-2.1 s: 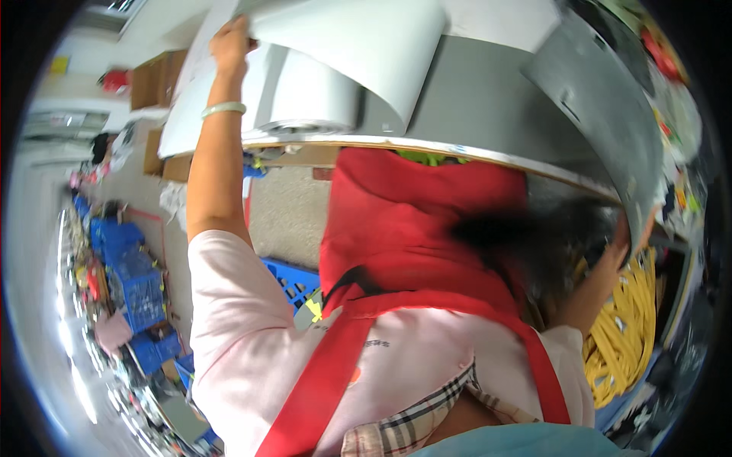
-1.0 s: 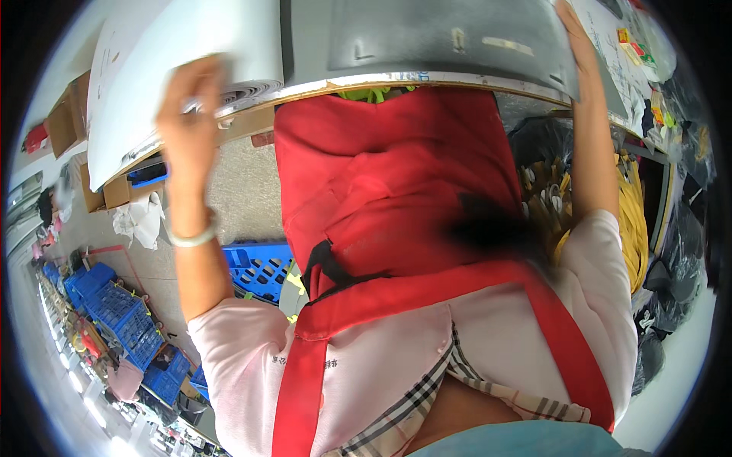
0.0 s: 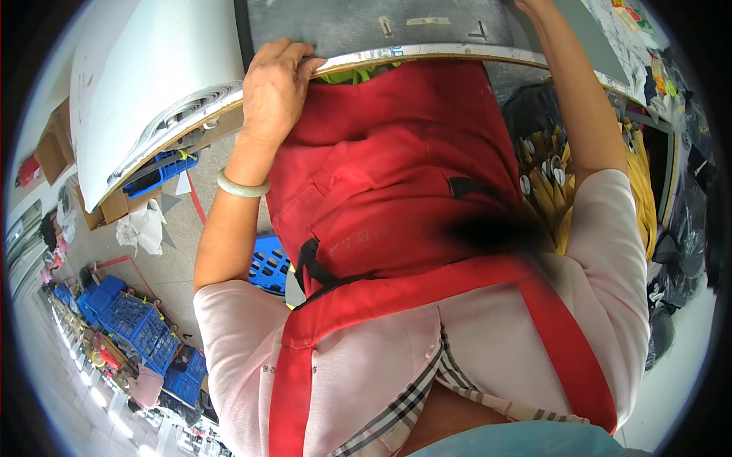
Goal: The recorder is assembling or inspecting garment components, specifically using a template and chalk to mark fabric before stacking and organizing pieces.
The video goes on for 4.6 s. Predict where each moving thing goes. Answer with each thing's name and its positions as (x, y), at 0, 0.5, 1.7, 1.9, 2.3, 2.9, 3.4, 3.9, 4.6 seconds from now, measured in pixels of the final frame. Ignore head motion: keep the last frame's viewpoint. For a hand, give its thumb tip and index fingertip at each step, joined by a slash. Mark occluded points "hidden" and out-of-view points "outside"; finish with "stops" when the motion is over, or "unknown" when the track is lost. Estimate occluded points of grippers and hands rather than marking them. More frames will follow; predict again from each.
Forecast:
gray slotted template: (383, 17) (375, 14) (392, 4) stops
white tailor's chalk: hidden hidden hidden (475, 18) (478, 34) (489, 32) outside outside outside
left hand: (319, 61)/(307, 51) (314, 64)/(306, 56) outside outside outside unknown
right hand: outside outside outside (478, 20)/(479, 21) (481, 34)/(483, 29) (491, 33)/(494, 28) outside outside outside

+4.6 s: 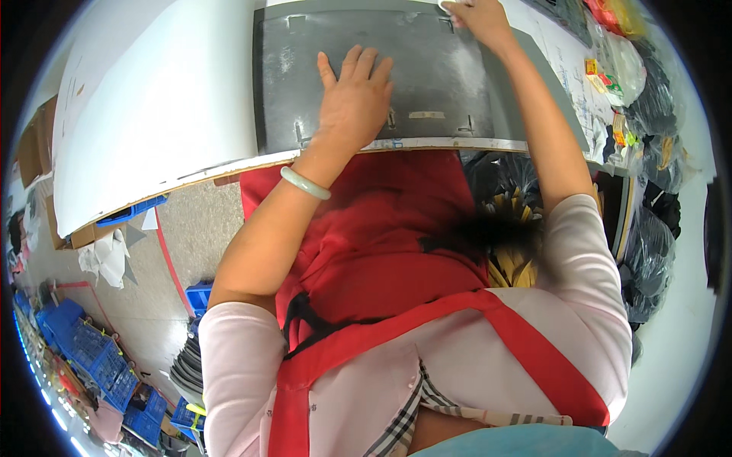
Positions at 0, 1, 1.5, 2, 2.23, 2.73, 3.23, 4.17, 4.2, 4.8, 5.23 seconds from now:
gray slotted template: (383, 71) (383, 71) (383, 71) (383, 71) (383, 71) (383, 71) (383, 71) (403, 54) (402, 56) (399, 69) (397, 71)
white tailor's chalk: (445, 5) (318, 5) (321, 31) (310, 97) (314, 117) (321, 117) (484, 47) hidden hidden hidden hidden
left hand: (387, 83)/(388, 61) (404, 84)/(402, 58) (409, 82)/(406, 55) (412, 90)/(409, 67) (408, 88)/(407, 64) (401, 90)/(402, 64) (397, 83)/(392, 55) (368, 128)/(370, 113) (367, 128)/(369, 114) (372, 126)/(366, 112) (364, 120)/(363, 111)
right hand: (443, 1)/(441, 3) (319, 3)/outside (325, 21)/(330, 24) (316, 118)/(313, 88) (315, 123)/(310, 96) (327, 112)/(328, 94) (484, 48)/(488, 48) (552, 31)/(537, 17) (552, 33)/(537, 19) (540, 43)/(514, 27) (536, 45)/(516, 31)

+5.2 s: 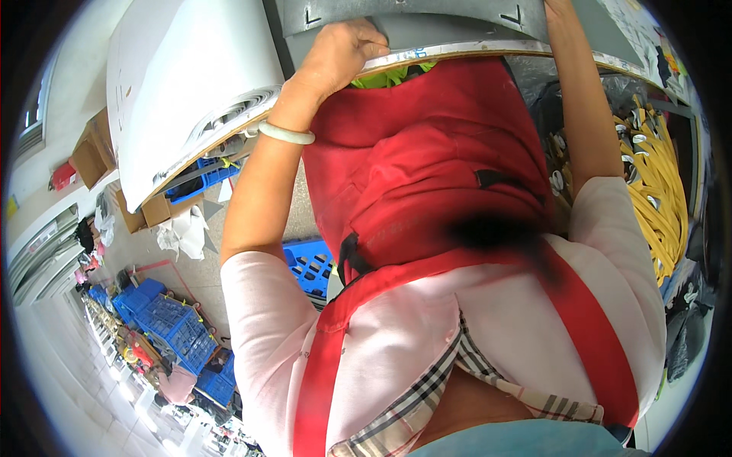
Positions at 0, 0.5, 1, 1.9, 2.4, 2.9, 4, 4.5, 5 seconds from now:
gray slotted template: (412, 6) (413, 8) outside outside outside outside (400, 22) (399, 26) (393, 21)
gray fabric sheet with white backing: (440, 29) (440, 29) (440, 29) outside (191, 76) (201, 76) (199, 67) stops
left hand: (383, 48)/(381, 41) (386, 50)/(381, 43) (370, 60)/(387, 35) outside (144, 170)/(147, 175) (141, 163)/(131, 165) (351, 67)/(342, 54) (348, 66)/(345, 56) (345, 69)/(343, 59)

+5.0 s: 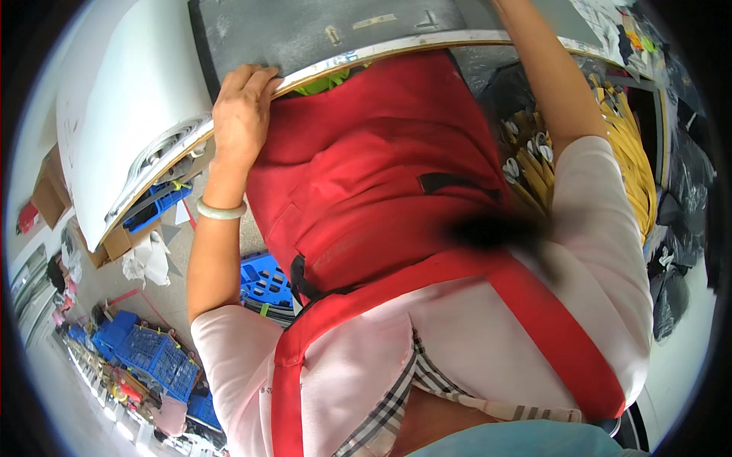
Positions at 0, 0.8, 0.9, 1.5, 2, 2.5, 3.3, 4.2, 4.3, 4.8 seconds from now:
gray slotted template: (332, 21) (330, 18) (357, 9) stops
white tailor's chalk: hidden hidden hidden outside (436, 20) (439, 12) outside outside outside outside
left hand: (275, 82)/(273, 71) (282, 74)/(276, 65) (305, 57)/(301, 46) (337, 3)/outside (342, 2)/outside unknown
right hand: outside outside outside outside (437, 21)/(438, 15) (438, 11)/(446, 15) outside outside outside outside

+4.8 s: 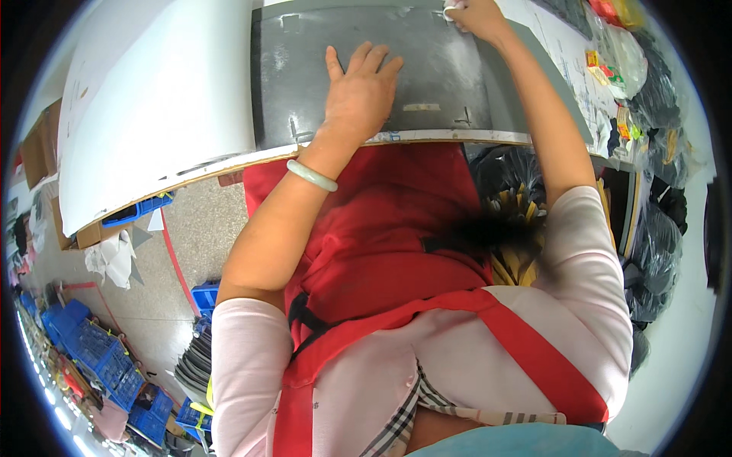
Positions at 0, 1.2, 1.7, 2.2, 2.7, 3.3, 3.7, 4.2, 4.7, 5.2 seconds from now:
gray slotted template: (377, 66) (377, 66) (377, 66) (377, 66) (377, 66) (377, 66) (406, 65) (385, 57) (404, 48) (410, 41)
white tailor's chalk: (451, 11) (304, 8) (317, 59) (304, 105) (305, 116) (481, 40) hidden hidden hidden (553, 60)
gray fabric sheet with white backing: (503, 101) (503, 101) (503, 101) (503, 101) (503, 101) (503, 101) (503, 101) (503, 101) (503, 101) (345, 107)
left hand: (400, 75)/(406, 58) (412, 78)/(409, 52) (413, 85)/(412, 62) (420, 73)/(414, 43) (406, 79)/(400, 48) (401, 74)/(398, 55) (414, 87)/(414, 65) (366, 122)/(369, 113) (451, 117)/(471, 106) (519, 78)/(517, 70)
right hand: (456, 8)/(460, 8) (305, 1)/(311, 2) (313, 49)/(321, 50) (310, 105)/(317, 95) (309, 106)/(315, 88) (484, 39)/(488, 40) (480, 35)/(475, 36) (513, 25)/(500, 14) (543, 38)/(518, 22) (554, 61)/(538, 44)

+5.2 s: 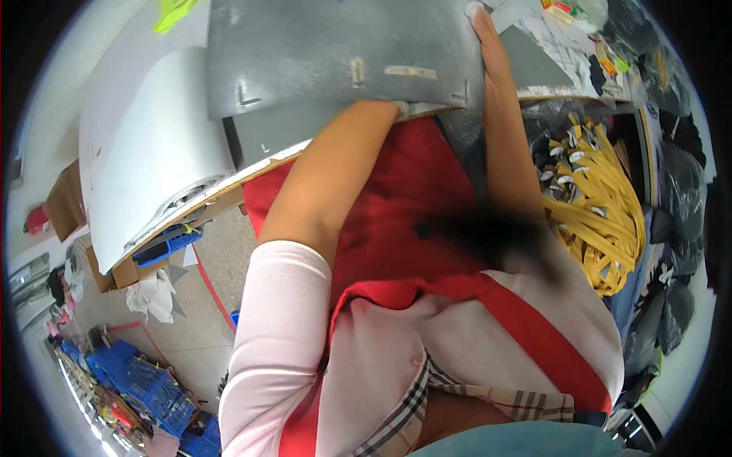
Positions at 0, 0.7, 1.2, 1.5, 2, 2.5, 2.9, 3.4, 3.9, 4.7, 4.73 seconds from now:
gray slotted template: (349, 48) (361, 35) (321, 56) (334, 80) (323, 109) (316, 117) (317, 123) (327, 109) (311, 98) stops
white tailor's chalk: (474, 9) (490, 31) (444, 8) (425, 20) hidden hidden hidden hidden hidden (410, 78) (414, 84)
gray fabric sheet with white backing: (292, 123) (164, 126) (156, 162) (161, 145) stops
left hand: (430, 39)/(428, 33) (76, 179)/(87, 185) (114, 247)/(121, 256) (229, 165)/(228, 159) (294, 144)/(281, 128) (288, 148)/(276, 138) (289, 147)/(281, 139) (285, 150)/(278, 142) (289, 146)/(279, 138) (338, 73)/(333, 60) (337, 71)/(331, 58)
right hand: (472, 10)/(455, 2) (489, 33)/(476, 28) (439, 14)/(435, 12) (425, 15)/(427, 19) (408, 18)/(415, 24) (402, 25)/(408, 31) (404, 26)/(411, 32) (400, 31)/(410, 36) (401, 31)/(414, 34) (416, 72)/(418, 70) (416, 83)/(419, 79)

